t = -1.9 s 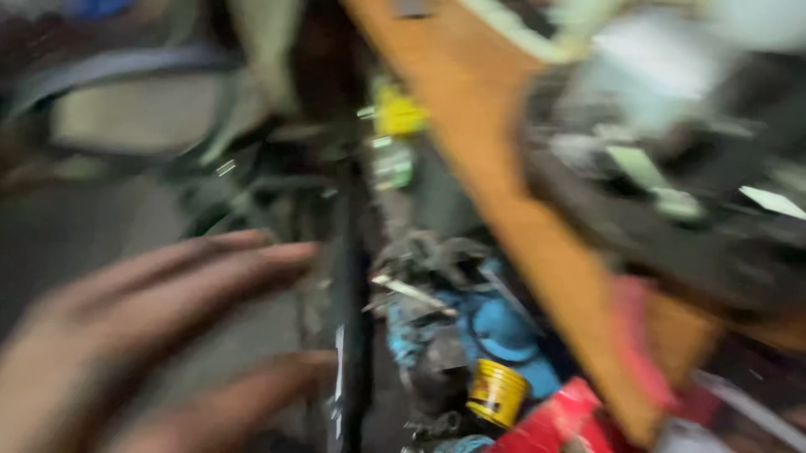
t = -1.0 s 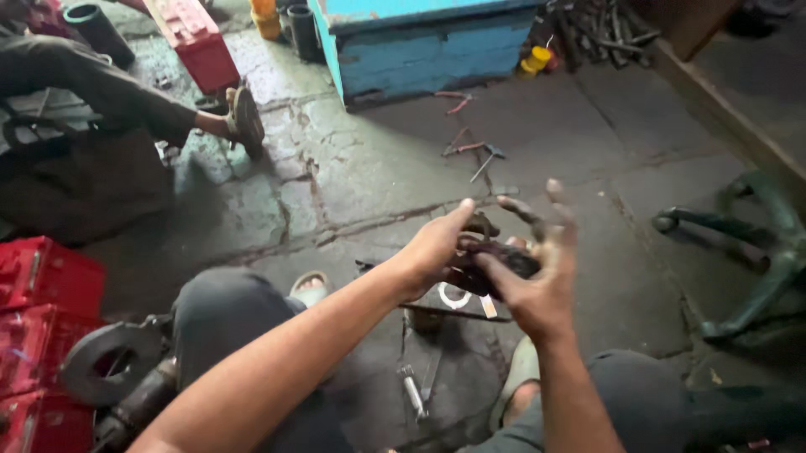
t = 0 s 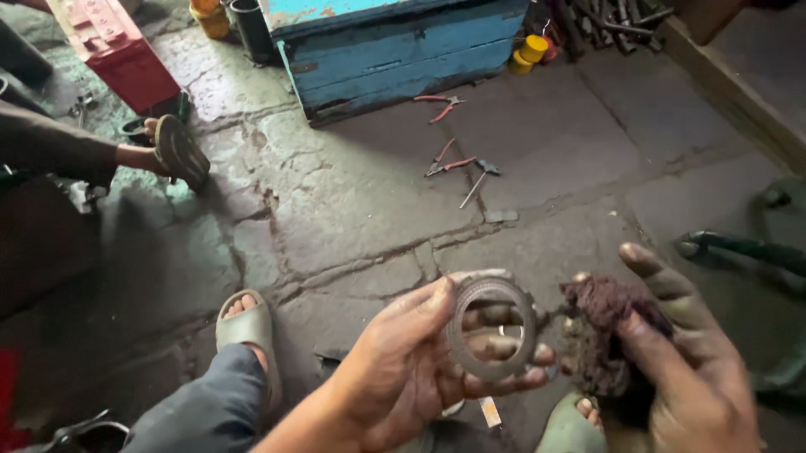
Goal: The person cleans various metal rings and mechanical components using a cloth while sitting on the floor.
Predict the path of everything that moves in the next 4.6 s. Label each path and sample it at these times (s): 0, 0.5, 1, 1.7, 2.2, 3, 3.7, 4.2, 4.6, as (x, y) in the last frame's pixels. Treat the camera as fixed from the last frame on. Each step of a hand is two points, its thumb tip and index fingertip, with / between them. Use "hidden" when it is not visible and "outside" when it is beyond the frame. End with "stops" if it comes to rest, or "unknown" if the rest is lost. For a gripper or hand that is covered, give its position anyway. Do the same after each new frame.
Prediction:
large serrated metal ring with tabs: (492, 328) (435, 302) (468, 297) (448, 302) (440, 329) (452, 304) (447, 314) (458, 318) (456, 294)
dirty maroon rag: (609, 333) (516, 304) (510, 305) (472, 301) (449, 320) (485, 298) (475, 303) (497, 305) (497, 319)
left hand: (446, 277)/(501, 282) (389, 266)/(443, 246) (461, 326)/(479, 258) (437, 290)/(472, 272) (420, 280)/(471, 313) (427, 274)/(464, 270) (429, 277)/(476, 282) (438, 288)/(475, 274) (449, 307)/(466, 270)
right hand: (631, 323)/(626, 263) (514, 301)/(529, 265) (484, 293)/(488, 257) (467, 293)/(462, 261) (451, 318)/(437, 282) (458, 285)/(468, 270) (460, 307)/(451, 273) (467, 292)/(466, 276) (465, 304)/(460, 284)

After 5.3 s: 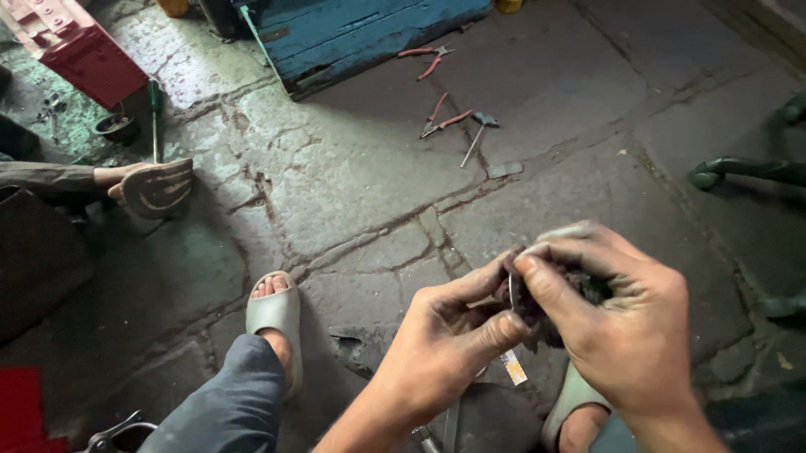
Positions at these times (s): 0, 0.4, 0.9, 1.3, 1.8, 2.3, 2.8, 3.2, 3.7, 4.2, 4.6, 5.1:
large serrated metal ring with tabs: (515, 287) (519, 288) (502, 289) (522, 309) (520, 328) (512, 327) (513, 325) (518, 318) (505, 308) (527, 302) stops
dirty maroon rag: (560, 296) (565, 291) (552, 320) (628, 280) (638, 305) (635, 301) (629, 301) (613, 298) (548, 298) (549, 304) (581, 335) (660, 365)
left hand: (520, 318)/(525, 255) (519, 325)/(524, 253) (509, 319)/(513, 254) (465, 286)/(533, 257) (440, 308)/(552, 279) (437, 297)/(541, 285) (438, 292)/(542, 285) (443, 301)/(541, 266) (497, 303)/(525, 266) (534, 363)/(523, 256) (543, 380)/(583, 326) (547, 383)/(529, 248)
right hand: (531, 264)/(532, 252) (536, 260)/(540, 253) (514, 296)/(515, 286) (644, 222)/(612, 216) (661, 244)/(637, 233) (659, 237)/(622, 235) (654, 236)/(621, 231) (627, 249)/(608, 243) (516, 307)/(517, 266) (519, 294)/(536, 280) (546, 334)/(544, 343) (689, 310)/(662, 347)

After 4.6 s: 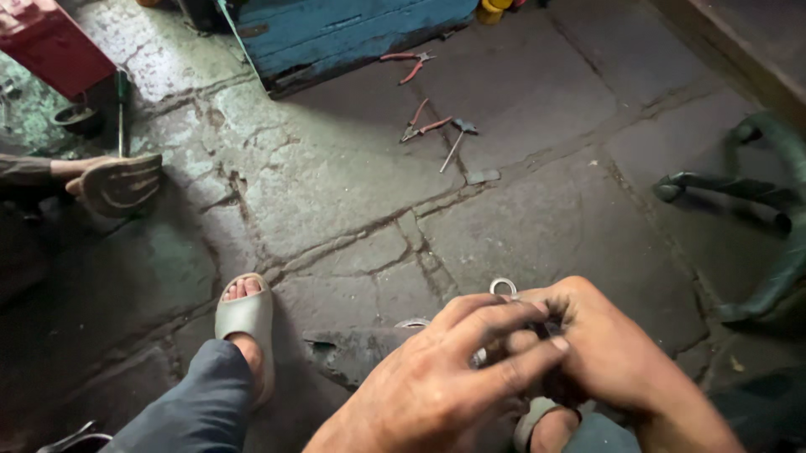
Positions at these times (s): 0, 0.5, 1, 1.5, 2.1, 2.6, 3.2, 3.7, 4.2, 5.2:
large serrated metal ring with tabs: (501, 315) (500, 317) (455, 303) (484, 329) (525, 334) (565, 332) (440, 294) (419, 277) (418, 300) (423, 299)
dirty maroon rag: (550, 346) (625, 378) (564, 275) (528, 324) (562, 345) (585, 371) (570, 357) (552, 348) (515, 338) (531, 344)
left hand: (514, 394)/(555, 341) (520, 400)/(504, 264) (395, 256)/(471, 280) (466, 277)/(505, 314) (534, 343)/(535, 333) (546, 380)/(577, 339) (370, 267)/(436, 208) (330, 246)/(427, 192) (353, 271)/(424, 238) (351, 264)/(429, 235)
right hand: (517, 345)/(515, 355) (652, 325)/(627, 360) (590, 227)/(576, 225) (499, 334)/(508, 300) (524, 344)/(551, 311) (549, 359)/(570, 365) (591, 319)/(571, 302) (577, 293)/(550, 285) (473, 325)/(478, 295) (496, 329)/(501, 301)

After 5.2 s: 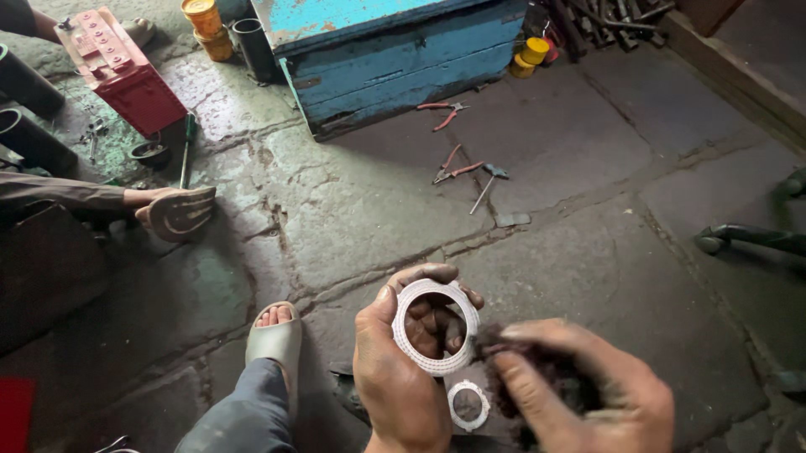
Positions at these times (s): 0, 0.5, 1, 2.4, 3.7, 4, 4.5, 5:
large serrated metal ring with tabs: (436, 327) (446, 346) (415, 321) (451, 336) (445, 338) (442, 328) (443, 329) (438, 325)
dirty maroon rag: (535, 377) (516, 397) (535, 387) (508, 409) (517, 389) (525, 389) (529, 388) (541, 410)
left hand: (375, 292)/(444, 271) (404, 291)/(471, 297) (358, 280)/(432, 267) (407, 301)/(467, 291) (395, 294)/(460, 289) (390, 290)/(457, 280) (392, 295)/(455, 277) (379, 292)/(447, 272)
right hand: (503, 361)/(509, 335) (494, 418)/(486, 382) (543, 347)/(538, 323) (482, 363)/(485, 378) (490, 355)/(499, 369) (503, 348)/(499, 355) (481, 384)/(485, 355) (512, 378)/(530, 371)

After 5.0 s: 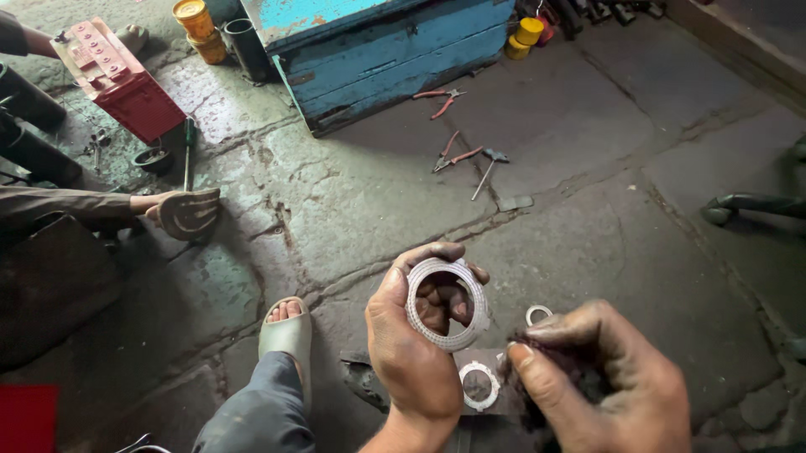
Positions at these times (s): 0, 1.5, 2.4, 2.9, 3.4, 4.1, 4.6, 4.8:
large serrated metal ring with tabs: (446, 303) (455, 313) (458, 316) (450, 314) (462, 323) (435, 318) stops
dirty maroon rag: (554, 384) (526, 370) (511, 402) (491, 414) (547, 387) (518, 387) (541, 386) (511, 411)
left hand: (385, 273)/(452, 251) (402, 275)/(466, 266) (376, 264)/(470, 264) (372, 271)/(466, 257) (372, 271)/(479, 275) (347, 270)/(455, 280) stops
right hand: (524, 354)/(542, 346) (501, 369)/(498, 324) (507, 362)/(506, 379) (477, 371)/(477, 382) (505, 375)/(507, 349) (488, 387)/(462, 345) (507, 371)/(494, 329) (468, 415)/(450, 368)

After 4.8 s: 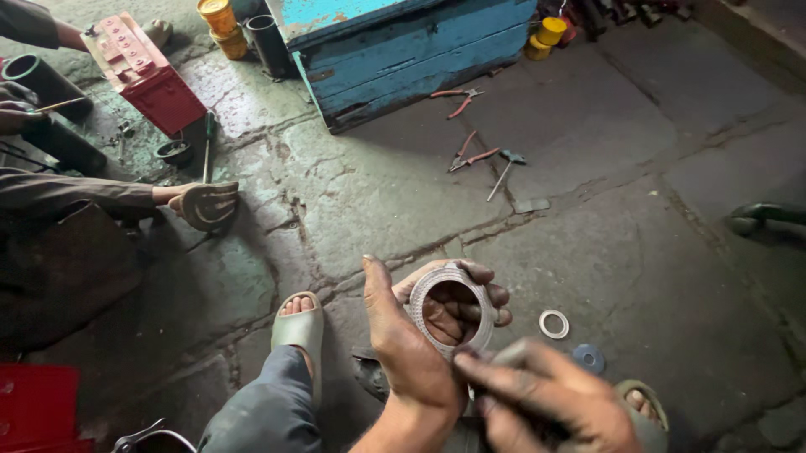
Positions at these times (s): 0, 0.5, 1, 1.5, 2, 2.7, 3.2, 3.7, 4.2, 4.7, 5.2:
large serrated metal ring with tabs: (451, 312) (448, 315) (463, 315) (493, 302) (475, 311) (482, 319) (490, 316) (502, 319) (508, 332) (493, 318) (486, 317)
dirty maroon rag: (523, 409) (515, 415) (548, 384) (567, 381) (513, 400) (518, 374) (531, 371) (513, 374) (513, 367) (499, 329) (531, 331)
left hand: (362, 263)/(471, 273) (361, 268)/(466, 278) (390, 241)/(489, 276) (447, 274)/(461, 229) (420, 256)/(516, 260) (402, 276)/(516, 287) (417, 269)/(523, 278) (430, 275)/(542, 294) (445, 278)/(543, 310) (435, 271)/(525, 292) (421, 265)/(509, 275)
right hand: (479, 411)/(461, 363) (496, 420)/(465, 372) (502, 365)/(498, 329) (535, 344)/(553, 317) (499, 390)/(487, 346) (521, 378)/(504, 348) (518, 372)/(519, 342) (528, 382)/(511, 354) (512, 367)/(501, 341) (510, 366)/(481, 332) (550, 349)/(531, 300)

